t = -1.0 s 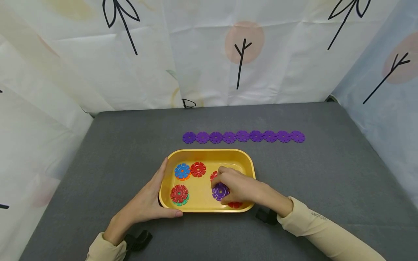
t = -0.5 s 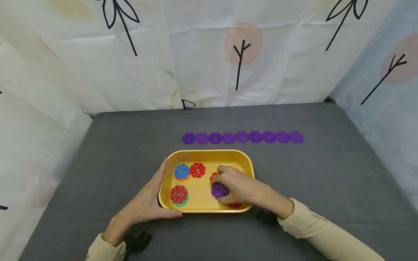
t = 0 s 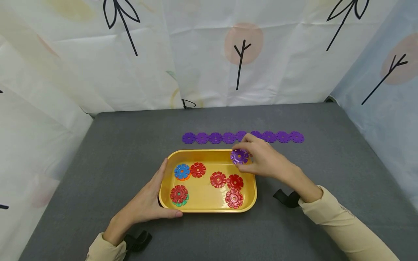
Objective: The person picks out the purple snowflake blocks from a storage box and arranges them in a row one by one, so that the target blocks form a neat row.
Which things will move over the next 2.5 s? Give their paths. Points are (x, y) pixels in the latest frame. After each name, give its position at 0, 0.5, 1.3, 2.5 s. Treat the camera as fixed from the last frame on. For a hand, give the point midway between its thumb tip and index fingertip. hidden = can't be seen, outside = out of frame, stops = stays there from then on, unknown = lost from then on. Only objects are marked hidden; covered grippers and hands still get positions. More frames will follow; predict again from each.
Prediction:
purple snowflake block: (240, 156) (279, 134) (311, 134) hidden
right hand: (234, 160) (274, 135) (308, 135) unknown

